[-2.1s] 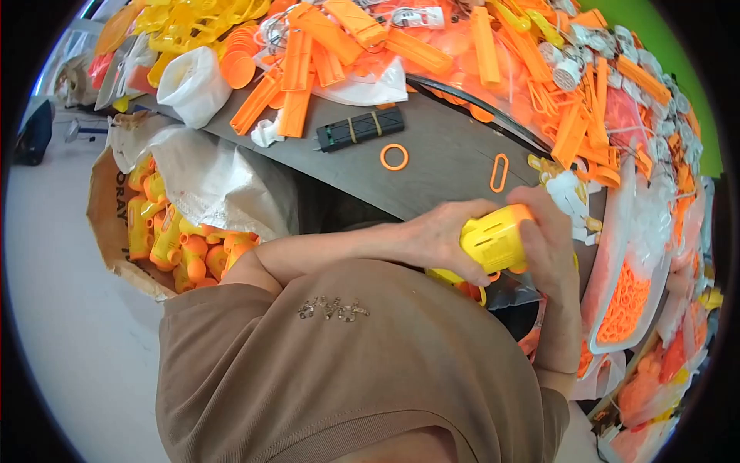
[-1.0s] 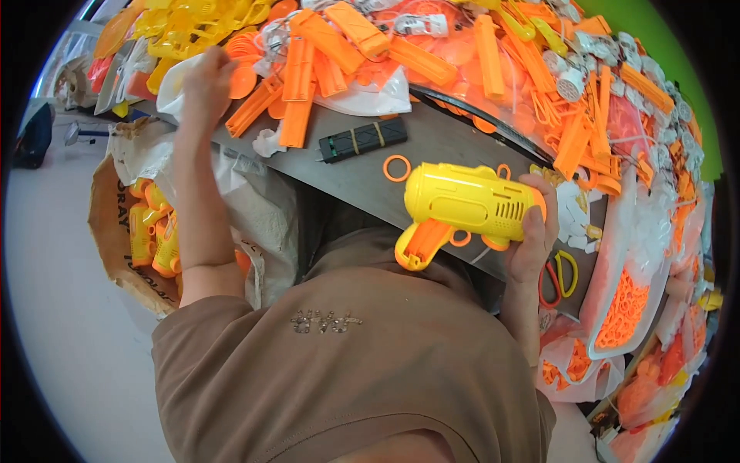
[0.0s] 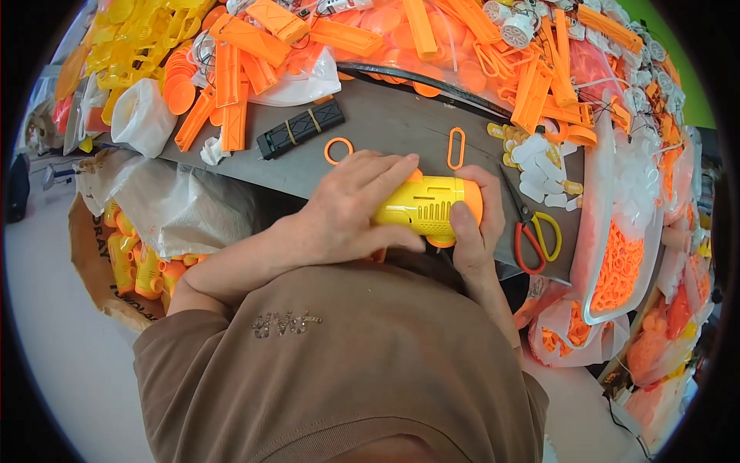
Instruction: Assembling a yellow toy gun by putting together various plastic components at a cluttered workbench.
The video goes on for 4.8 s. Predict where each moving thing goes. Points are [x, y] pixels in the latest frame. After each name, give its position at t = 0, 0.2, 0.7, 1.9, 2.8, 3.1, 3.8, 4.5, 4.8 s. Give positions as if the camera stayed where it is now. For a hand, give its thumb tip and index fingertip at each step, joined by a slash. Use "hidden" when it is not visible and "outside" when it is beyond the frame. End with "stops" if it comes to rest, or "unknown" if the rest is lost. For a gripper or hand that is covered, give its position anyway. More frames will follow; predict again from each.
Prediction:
yellow toy bubble gun: [416, 206] [414, 207] [422, 190] [461, 191] [427, 245] [442, 189] [442, 163] stops
orange top cover strip: [414, 176] [412, 177] [406, 155] [464, 152] [435, 223] [446, 158] hidden hidden hidden
round orange end cap: hidden hidden hidden [395, 142] [369, 227] [375, 203] [389, 150] stops
left hand: [407, 217]/[415, 164] [406, 231]/[417, 161] [365, 169]/[355, 97] [395, 150]/[406, 121] [416, 132]/[456, 162] [417, 153]/[421, 117] [426, 182]/[414, 124] [428, 180]/[410, 109] [427, 180]/[408, 106]
right hand: [448, 203]/[458, 172] [447, 199]/[455, 172] [480, 177]/[473, 154] [521, 234]/[531, 192] [484, 271]/[486, 242] [507, 178]/[492, 179] [559, 140]/[560, 131] [483, 74]/[493, 60] [491, 77]/[499, 73]

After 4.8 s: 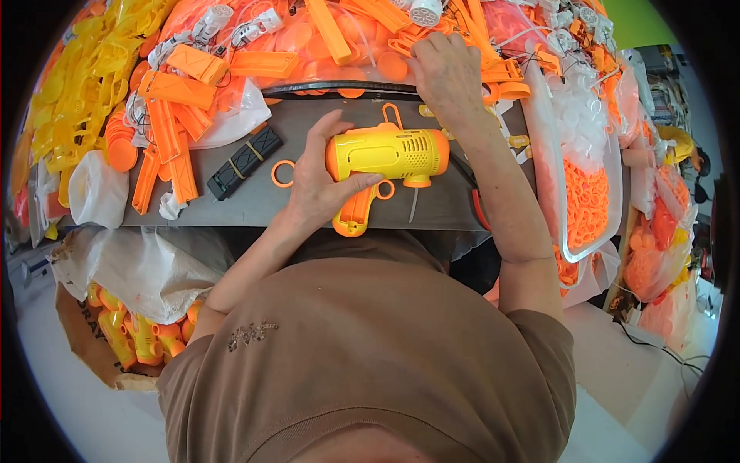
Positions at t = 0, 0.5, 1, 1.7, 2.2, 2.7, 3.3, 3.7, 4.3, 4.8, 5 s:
yellow toy bubble gun: [384, 155] [384, 155] [361, 161] [369, 161] [368, 164] [368, 163] [388, 162] [388, 177] stops
orange oval trim loop: hidden [413, 68] [367, 159] [369, 161] [370, 163] [368, 162] [367, 161] [382, 155] hidden hidden hidden
yellow Bubble sticker: hidden hidden hidden hidden hidden hidden hidden [480, 132] [404, 147] [399, 178] [393, 159]
left hand: [375, 177]/[339, 114] [373, 178]/[340, 117] [375, 178]/[360, 129] [353, 157]/[357, 132] [345, 156]/[359, 132] [350, 160]/[357, 137] [334, 159]/[331, 125] [414, 161]/[412, 120] [392, 140]/[398, 137] [401, 168]/[403, 187] [384, 157]/[383, 175]
right hand: [413, 63]/[419, 57] [419, 72]/[420, 68] [381, 151]/[384, 147] [386, 169]/[383, 162] [395, 165]/[392, 160] [390, 169]/[386, 161] [456, 122]/[475, 111] [455, 138]/[483, 102] [396, 171]/[401, 151] [413, 164]/[406, 162] [432, 151]/[448, 118]

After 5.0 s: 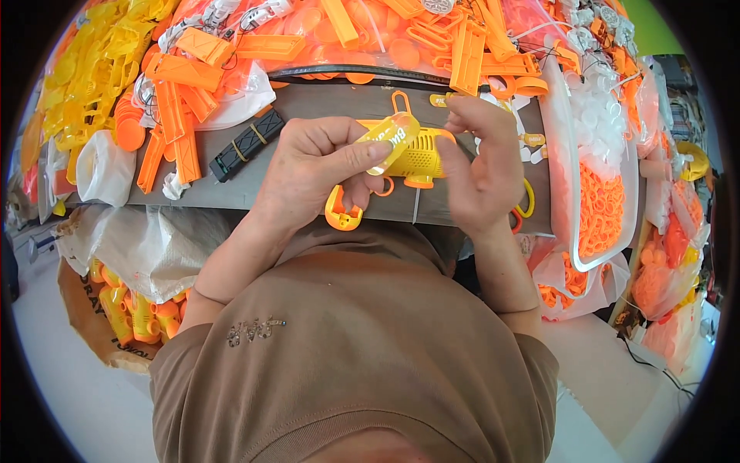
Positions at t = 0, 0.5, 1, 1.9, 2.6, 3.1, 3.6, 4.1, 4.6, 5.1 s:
yellow toy bubble gun: [399, 156] [399, 156] [399, 156] [399, 156] [373, 149] [373, 150] [370, 154] stops
yellow Bubble sticker: [394, 145] [395, 141] [385, 112] [388, 137] [394, 149] [394, 146] [378, 156] [380, 162] stops
yellow Bubble sticker: [385, 134] [376, 126] [357, 113] [347, 102] [351, 189] [350, 192] [351, 197] stops
left hand: [383, 142]/[383, 162] [378, 141]/[378, 145] [373, 135]/[380, 139] [355, 119]/[362, 131] [339, 184]/[343, 173] [339, 185]/[344, 177] stops
right hand: [437, 139]/[454, 103] [414, 136]/[418, 107] [404, 123]/[420, 73] [402, 155]/[412, 136] [406, 158]/[402, 129] [411, 156]/[401, 117] [386, 168]/[386, 125] [390, 179]/[390, 140] [397, 198]/[398, 154] [397, 202]/[395, 152]

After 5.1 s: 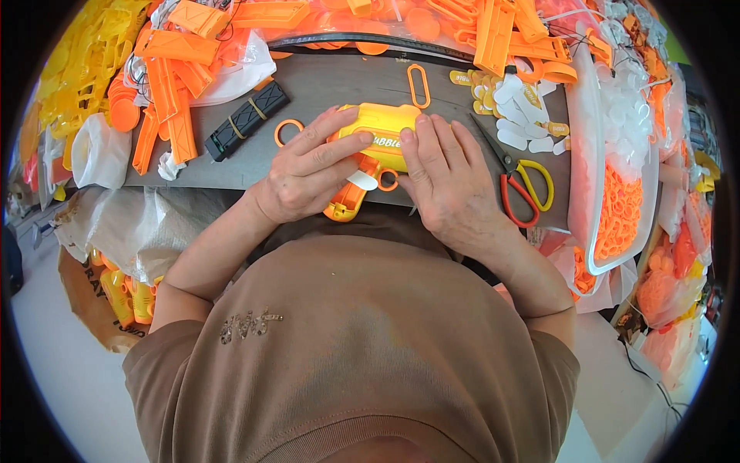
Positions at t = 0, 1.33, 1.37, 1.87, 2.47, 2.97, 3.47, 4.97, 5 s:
yellow toy bubble gun: [384, 138] [368, 135] [368, 136] [362, 137] stops
orange oval trim loop: [419, 86] [415, 82] [416, 81] [456, 89] [369, 141] [369, 144] [373, 149] [382, 146] [381, 146]
yellow Bubble sticker: [362, 181] [362, 182] [367, 182] [368, 180] [365, 176] [364, 177] [359, 151] [391, 145] [390, 145]
left hand: [344, 169]/[350, 161] [344, 181]/[340, 166] [350, 183]/[347, 168] [357, 184]/[350, 168] [355, 180]/[351, 163] [355, 180]/[351, 162] [349, 171]/[342, 160] [342, 171]/[358, 146] [342, 171]/[358, 146]
right hand: [408, 186]/[408, 132] [421, 94]/[430, 80] [419, 93]/[428, 80] [468, 108]/[467, 103] [394, 129]/[398, 126] [399, 139]/[399, 136] [405, 145]/[398, 120] [412, 155]/[409, 121] [411, 154]/[409, 118]

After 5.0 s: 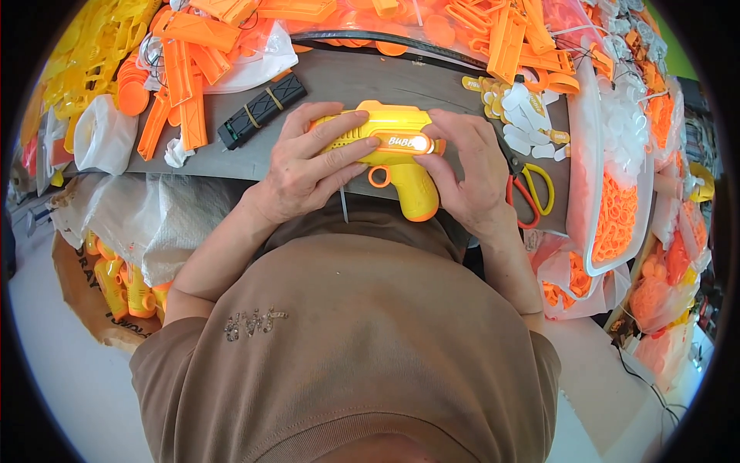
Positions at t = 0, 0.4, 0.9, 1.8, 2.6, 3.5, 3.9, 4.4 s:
yellow toy bubble gun: [379, 134] [380, 132] [379, 134] [408, 179] hidden hidden hidden hidden
round orange end cap: hidden hidden [440, 132] [478, 156] hidden hidden hidden hidden
orange oval trim loop: [401, 142] [399, 140] [399, 140] [411, 198] hidden hidden hidden hidden
yellow Bubble sticker: [408, 142] [402, 139] [399, 140] [411, 198] hidden hidden hidden hidden
left hand: [357, 166]/[376, 142] [358, 165]/[384, 145] [357, 167]/[381, 144] [381, 221]/[404, 115] [164, 280]/[148, 243] [158, 4]/outside unknown
right hand: [425, 153]/[429, 117] [415, 149]/[435, 109] [417, 135]/[415, 114] [440, 209]/[453, 105] [357, 191]/[337, 157] [380, 186]/[375, 151] [405, 195]/[407, 161] [400, 185]/[401, 151]

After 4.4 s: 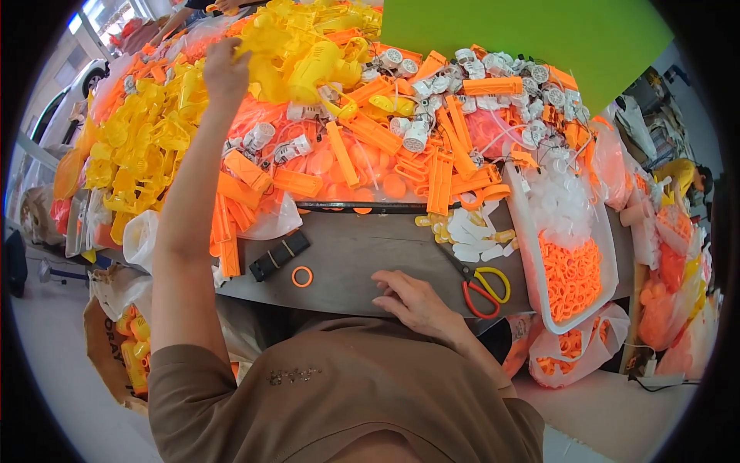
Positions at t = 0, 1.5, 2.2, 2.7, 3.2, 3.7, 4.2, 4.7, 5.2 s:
yellow gun half shell: [261, 49] [383, 253] stops
white wired motor unit: hidden hidden [498, 69] [479, 81] [469, 83] [452, 107] [476, 91] [499, 52] [471, 85]
orange wired battery holder: hidden hidden [453, 166] [453, 159] [446, 191] [422, 181] [351, 162] [398, 142] [395, 175]
orange wired battery holder: hidden hidden hidden hidden hidden hidden [435, 163] [446, 144] [440, 183]
left hand: [246, 53]/[236, 41] [366, 253]/[368, 232] [369, 255]/[374, 232] [392, 185]/[393, 162] [437, 170]/[418, 144] [435, 158]/[437, 135] [369, 126]/[375, 106] [412, 119]/[409, 98] [427, 80]/[448, 66]
right hand: [377, 304]/[376, 280] [422, 196]/[437, 169] [518, 52]/[505, 50] [509, 56]/[501, 56] [500, 66]/[484, 63] [471, 80]/[464, 81] [496, 74]/[486, 73] [524, 20]/[490, 14] [468, 32]/[421, 41]

